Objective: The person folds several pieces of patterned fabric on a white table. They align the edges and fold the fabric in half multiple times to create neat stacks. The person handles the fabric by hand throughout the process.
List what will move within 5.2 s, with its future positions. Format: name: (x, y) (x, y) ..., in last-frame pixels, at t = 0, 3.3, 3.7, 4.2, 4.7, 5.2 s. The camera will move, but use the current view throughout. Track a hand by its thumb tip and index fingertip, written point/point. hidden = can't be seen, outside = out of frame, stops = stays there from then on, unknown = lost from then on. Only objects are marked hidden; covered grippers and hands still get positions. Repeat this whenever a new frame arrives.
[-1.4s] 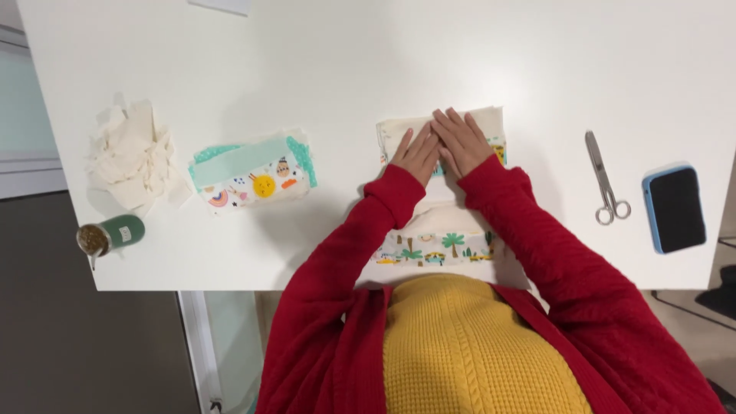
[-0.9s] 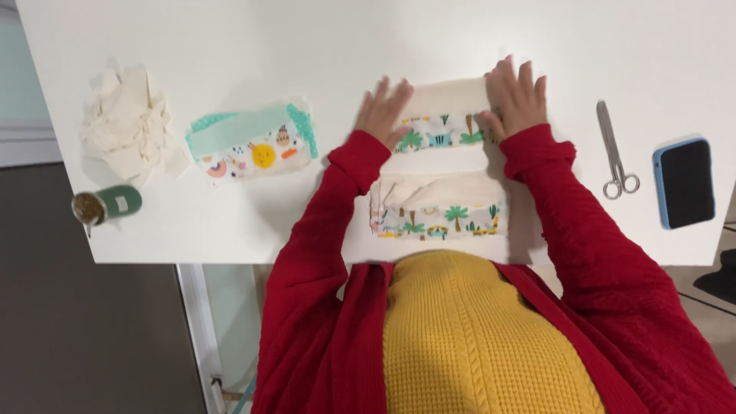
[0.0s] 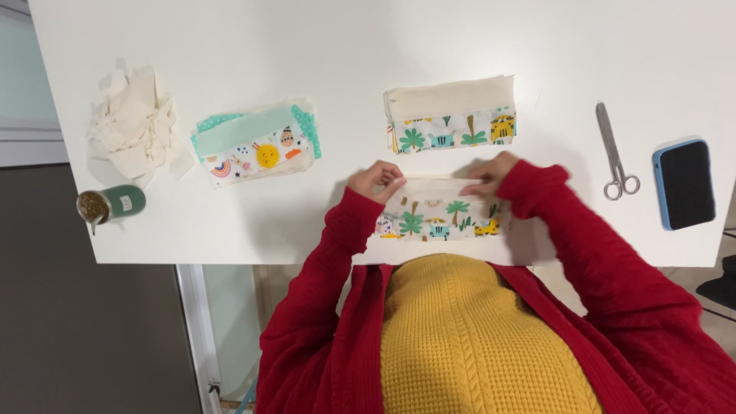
cream and jungle-print fabric piece: (443, 208) (421, 189) (426, 191) (433, 199) (475, 208) (453, 139)
left hand: (403, 182)/(398, 177) (373, 148)/(371, 142) (378, 146)/(380, 140) (377, 144)/(380, 141) unknown
right hand: (466, 195)/(464, 186) (418, 184)/(416, 175) (429, 189)/(428, 185) (440, 198)/(434, 192) (488, 200)/(481, 190) (520, 105)/(516, 104)

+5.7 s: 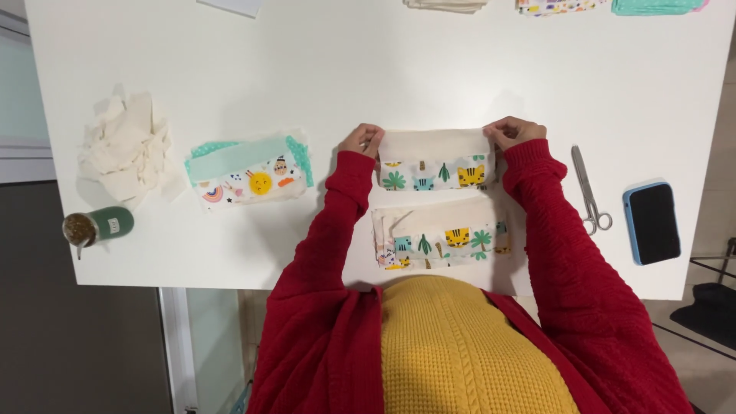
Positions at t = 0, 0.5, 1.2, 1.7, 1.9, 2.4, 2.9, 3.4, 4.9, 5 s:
cream and jungle-print fabric piece: (444, 230) (444, 230) (431, 234) (444, 184) (445, 159) (436, 150) (435, 147) (442, 155) stops
left hand: (380, 134)/(379, 133) (422, 176)/(431, 143) (405, 216)/(405, 212) (399, 161)/(392, 162) (400, 131)/(393, 131) (391, 128)/(387, 121) (416, 165)/(422, 131) (415, 238)/(408, 230) (407, 224)/(407, 217) (410, 227)/(409, 219)
right hand: (489, 132)/(490, 128) (437, 174)/(434, 137) (419, 218)/(407, 197) (472, 170)/(470, 162) (476, 145)/(481, 138) (480, 140)/(488, 128) (446, 167)/(451, 127) (436, 233)/(431, 224) (413, 226)/(423, 220) (414, 225)/(422, 215)

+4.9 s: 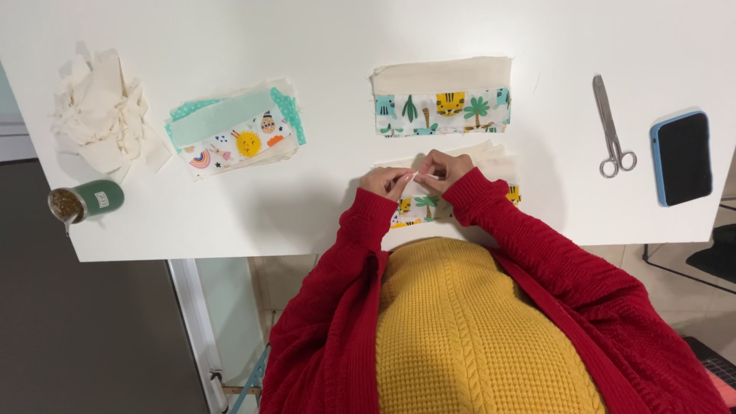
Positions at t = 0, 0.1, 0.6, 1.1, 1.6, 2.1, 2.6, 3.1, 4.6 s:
cream and jungle-print fabric piece: (440, 197) (441, 196) (452, 192) (457, 189) (442, 116) (441, 91) stops
cream and jungle-print fabric piece: hidden hidden hidden (460, 188) (460, 188) (460, 188) (460, 188) (460, 188) (428, 200)
left hand: (410, 177)/(410, 170) (414, 181)/(413, 172) (417, 185)/(416, 181) (424, 199)/(426, 197) (380, 100)/(382, 99) (378, 67)/(375, 63) (427, 111)/(434, 72) (417, 185)/(413, 167) (399, 179)/(397, 174)
right hand: (417, 179)/(428, 172) (419, 178)/(427, 167) (480, 180)/(475, 174) (493, 184)/(487, 176) (501, 101)/(504, 90) (491, 71)/(503, 60) (446, 113)/(446, 72) (452, 157)/(445, 144) (413, 192)/(412, 185)

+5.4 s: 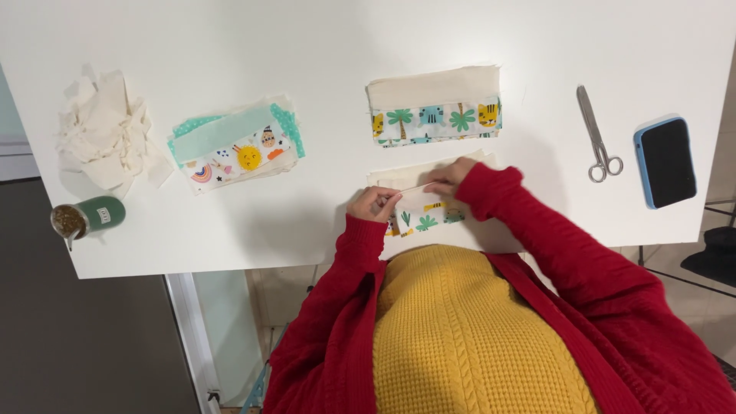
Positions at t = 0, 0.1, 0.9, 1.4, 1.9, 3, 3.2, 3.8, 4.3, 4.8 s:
cream and jungle-print fabric piece: (434, 208) (434, 206) (479, 191) (478, 184) (465, 189) (481, 184) (456, 174) (432, 103) stops
left hand: (399, 197)/(394, 193) (396, 197)/(392, 194) (416, 208)/(418, 206) (374, 163)/(379, 159) (392, 148)/(388, 144) (409, 180)/(406, 178) (379, 172)/(375, 168) (371, 80)/(364, 83) (416, 109)/(430, 79) (372, 146)/(373, 140)
right hand: (428, 192)/(427, 183) (444, 186)/(443, 179) (514, 192)/(504, 181) (548, 212)/(547, 203) (511, 214)/(514, 206) (526, 192)/(532, 184) (515, 177)/(523, 171) (483, 73)/(491, 68) (432, 100)/(430, 66) (462, 134)/(464, 112)

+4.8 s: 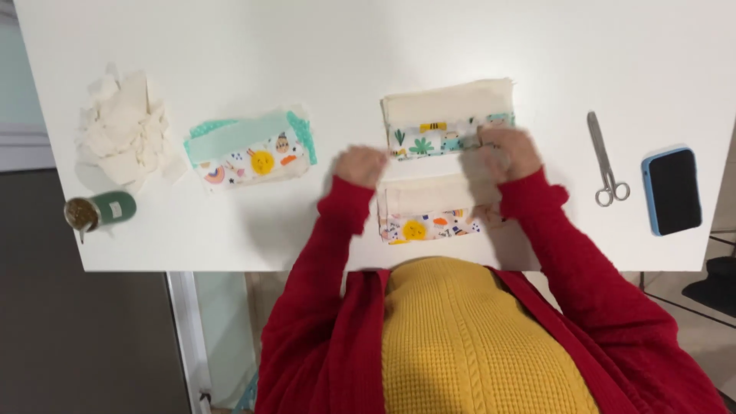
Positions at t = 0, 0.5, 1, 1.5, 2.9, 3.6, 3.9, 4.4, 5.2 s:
cream and sun-rainbow print fabric piece: (437, 210) (436, 214) (439, 214) (438, 208) (453, 121) (447, 122) (453, 118) stops
cream and sun-rainbow print fabric piece: hidden hidden hidden hidden (436, 204) (436, 204) (436, 204) (424, 214) (425, 211)
left hand: (387, 161)/(389, 156) (407, 204)/(407, 203) (394, 199)/(385, 198) (396, 193)/(386, 190) (392, 102)/(379, 96) (421, 122)/(424, 89) (393, 193)/(390, 189) (398, 209)/(393, 207) (397, 201)/(389, 196)
right hand: (477, 155)/(481, 134) (424, 201)/(417, 190) (471, 194)/(474, 189) (466, 187)/(474, 181) (503, 95)/(509, 82) (470, 114)/(484, 70) (455, 181)/(452, 169) (421, 203)/(415, 191) (432, 193)/(441, 186)

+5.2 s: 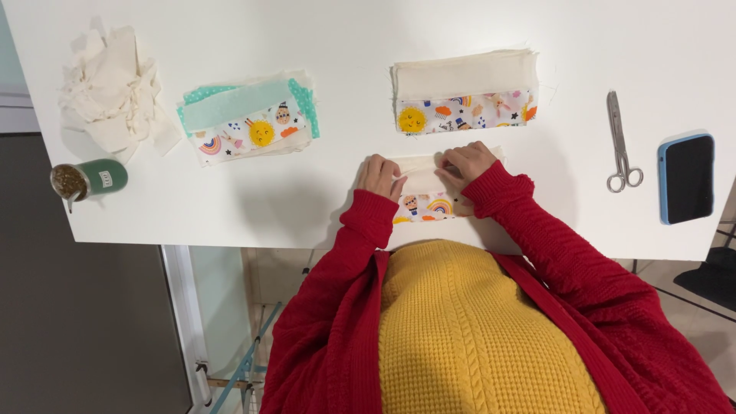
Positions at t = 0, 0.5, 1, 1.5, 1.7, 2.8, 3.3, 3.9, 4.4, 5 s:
cream and sun-rainbow print fabric piece: (432, 191) (430, 196) (456, 193) (468, 96) stops
cream and sun-rainbow print fabric piece: hidden hidden hidden (446, 187) (446, 187) (434, 193) (444, 202) (443, 187) stops
left hand: (402, 180)/(395, 175) (398, 194)/(397, 197) (406, 209)/(401, 205) (414, 78)/(404, 60) (409, 76)/(401, 60) (413, 188)/(409, 171) (409, 211)/(407, 208) (391, 173)/(386, 173) (393, 177)/(386, 171) (394, 180)/(389, 172)
right hand: (439, 173)/(448, 166) (428, 187)/(423, 176) (501, 183)/(495, 175) (521, 68)/(524, 61) (514, 68)/(523, 60) (424, 183)/(417, 169) (479, 200)/(480, 193) (472, 160)/(477, 158) stops

